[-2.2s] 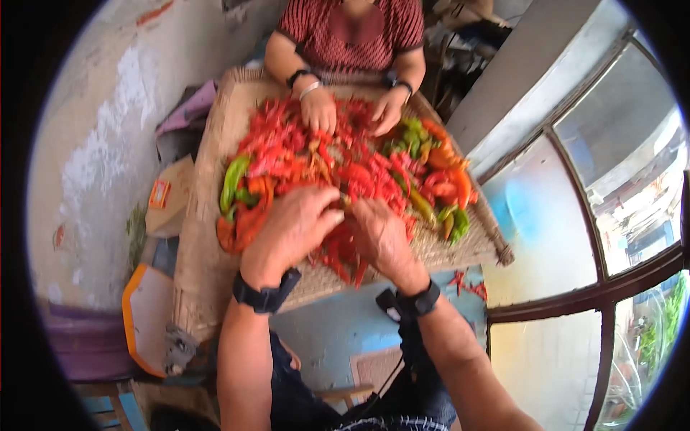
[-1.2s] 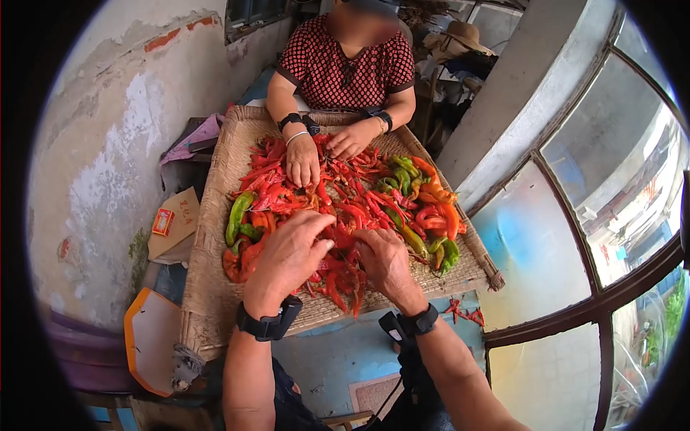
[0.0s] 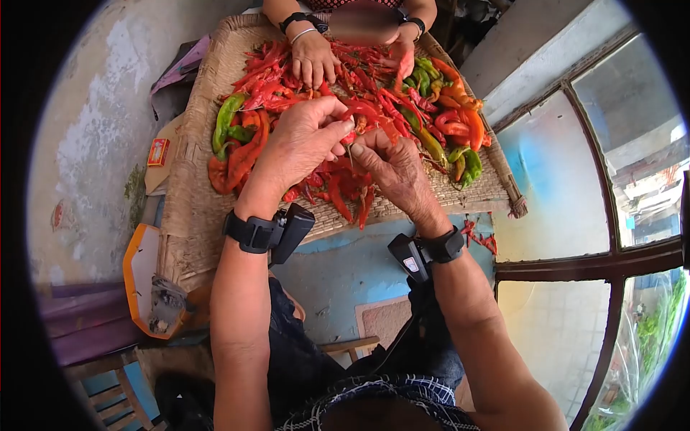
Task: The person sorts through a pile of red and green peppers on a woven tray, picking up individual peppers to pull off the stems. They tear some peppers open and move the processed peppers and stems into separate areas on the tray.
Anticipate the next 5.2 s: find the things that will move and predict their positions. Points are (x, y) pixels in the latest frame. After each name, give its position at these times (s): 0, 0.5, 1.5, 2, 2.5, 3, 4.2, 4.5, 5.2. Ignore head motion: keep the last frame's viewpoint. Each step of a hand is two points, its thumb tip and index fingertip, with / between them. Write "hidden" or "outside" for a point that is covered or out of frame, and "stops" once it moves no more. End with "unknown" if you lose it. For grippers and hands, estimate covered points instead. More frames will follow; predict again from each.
left hand: (351, 117)/(348, 120) (288, 89)/(275, 69) (309, 96)/(303, 80) (363, 143)/(364, 124) (292, 94)/(285, 76) (351, 141)/(354, 118) (306, 119)/(302, 101) (308, 124)/(306, 108) (345, 145)/(344, 132)
right hand: (352, 149)/(354, 149) (361, 153)/(371, 135) (356, 147)/(359, 130) (385, 147)/(384, 137) (359, 152)/(357, 140) (372, 147)/(373, 135) (344, 173)/(337, 166) (363, 149)/(360, 136) (358, 150)/(355, 131)

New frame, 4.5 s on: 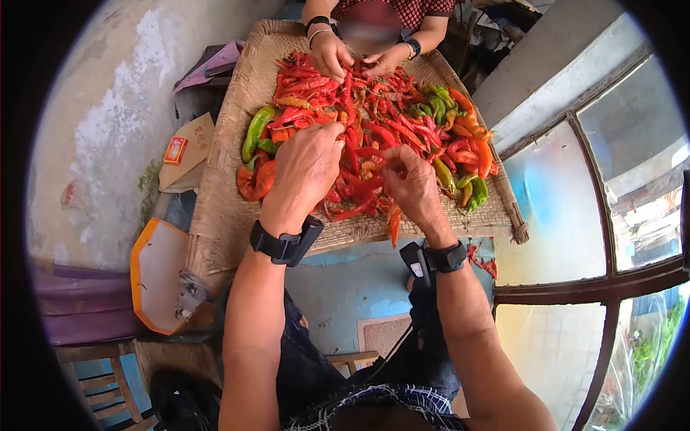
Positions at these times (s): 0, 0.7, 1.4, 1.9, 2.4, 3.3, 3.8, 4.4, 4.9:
left hand: (340, 143)/(338, 128) (373, 166)/(372, 154) (316, 110)/(307, 89) (369, 150)/(361, 149) (341, 140)/(346, 120) (312, 116)/(305, 97) (355, 163)/(355, 159) (354, 134)/(355, 120) (394, 187)/(388, 165)
right hand: (385, 171)/(384, 159) (382, 171)/(381, 153) (388, 194)/(388, 178) (394, 166)/(396, 151) (370, 172)/(371, 168) (341, 189)/(338, 186) (395, 176)/(392, 165) (415, 187)/(417, 161) (395, 156)/(407, 138)

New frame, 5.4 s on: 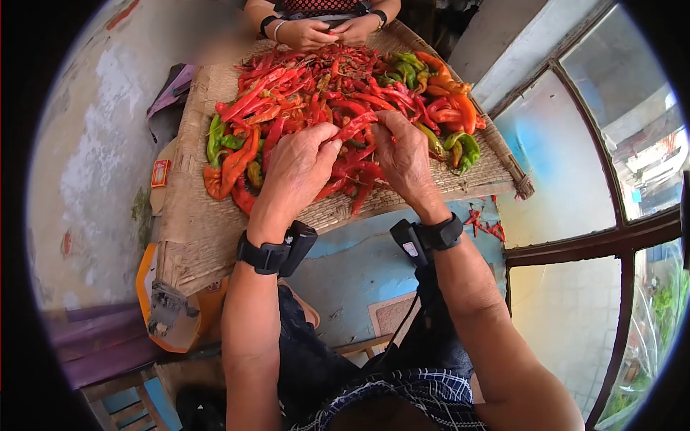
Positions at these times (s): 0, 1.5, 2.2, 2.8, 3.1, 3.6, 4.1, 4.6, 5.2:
left hand: (337, 141)/(330, 138) (257, 93)/(244, 79) (270, 103)/(254, 80) (334, 144)/(334, 132) (268, 96)/(253, 78) (330, 149)/(324, 139) (289, 114)/(277, 96) (314, 134)/(310, 118) (312, 132)/(315, 122)
right hand: (374, 127)/(373, 123) (337, 174)/(338, 160) (330, 172)/(324, 160) (352, 140)/(348, 130) (353, 161)/(352, 145) (349, 152)/(348, 142) (336, 167)/(340, 155) (351, 168)/(355, 164) (352, 134)/(350, 129)

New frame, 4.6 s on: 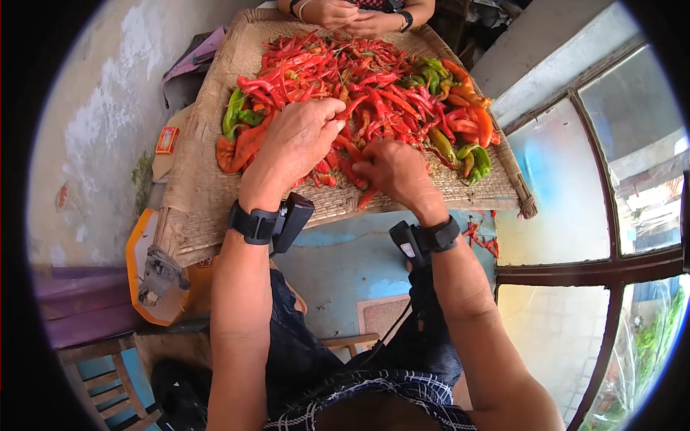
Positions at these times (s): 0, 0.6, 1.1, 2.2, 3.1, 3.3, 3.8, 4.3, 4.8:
orange-red tapered pepper: (368, 197) (368, 197) (368, 197) (368, 197) (368, 197) (368, 197) (379, 132) (314, 106) hidden
orange-red pepper: hidden (361, 122) (242, 89) (258, 95) (258, 95) (258, 95) (258, 95) hidden hidden
left hand: (339, 121)/(336, 105) (337, 119)/(341, 109) (299, 92)/(293, 73) (360, 132)/(366, 118) (357, 126)/(354, 121) (295, 79)/(286, 67) (363, 142)/(364, 123) (316, 84)/(309, 90) (344, 117)/(340, 112)
right hand: (367, 161)/(371, 158) (377, 128)/(375, 122) (335, 169)/(330, 156) (376, 136)/(375, 135) (385, 136)/(387, 127) (391, 158)/(386, 147) (397, 149)/(398, 148) (374, 159)/(377, 145) (362, 152)/(360, 138)

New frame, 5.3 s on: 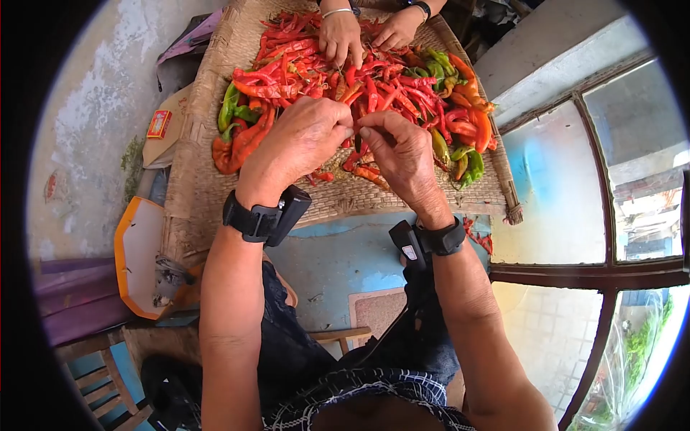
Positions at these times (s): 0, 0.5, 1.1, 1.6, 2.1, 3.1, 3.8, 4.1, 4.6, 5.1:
pointed red pepper: hidden hidden hidden hidden hidden hidden hidden hidden (360, 176) (376, 160)
left hand: (347, 123)/(339, 119) (301, 79)/(293, 83) (358, 137)/(351, 120) (285, 87)/(269, 58) (369, 156)/(368, 146) (403, 125)/(412, 116) (346, 149)/(348, 124) (339, 121)/(341, 92) (352, 143)/(360, 132) (383, 132)/(380, 126)
right hand: (364, 133)/(360, 118) (329, 127)/(331, 103) (379, 136)/(380, 125) (391, 153)/(390, 144) (409, 147)/(409, 136) (426, 152)/(429, 145) (428, 142)/(420, 132) (432, 137)/(425, 122) (421, 137)/(418, 114) (399, 165)/(392, 157)

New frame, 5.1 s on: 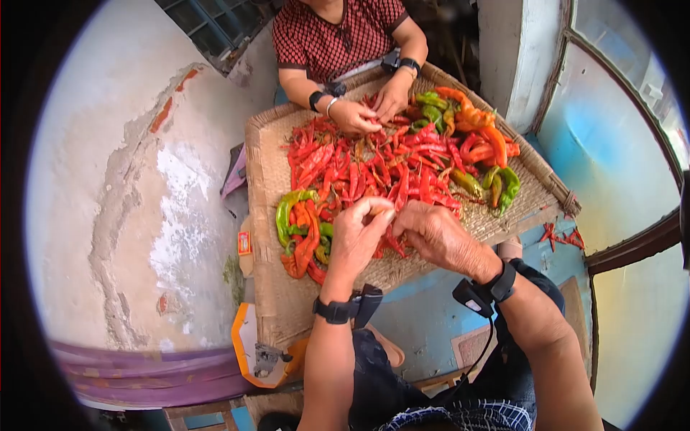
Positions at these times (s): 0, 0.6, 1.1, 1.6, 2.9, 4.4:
left hand: (388, 213)/(388, 206) (387, 217)/(379, 191) (402, 218)/(397, 203) (386, 187)/(394, 186) (346, 181)/(323, 163) (350, 186)/(334, 167)
right hand: (413, 232)/(401, 231) (420, 224)/(428, 208) (420, 213)/(420, 197) (413, 207)/(413, 190) (425, 210)/(424, 194) (438, 220)/(428, 212)

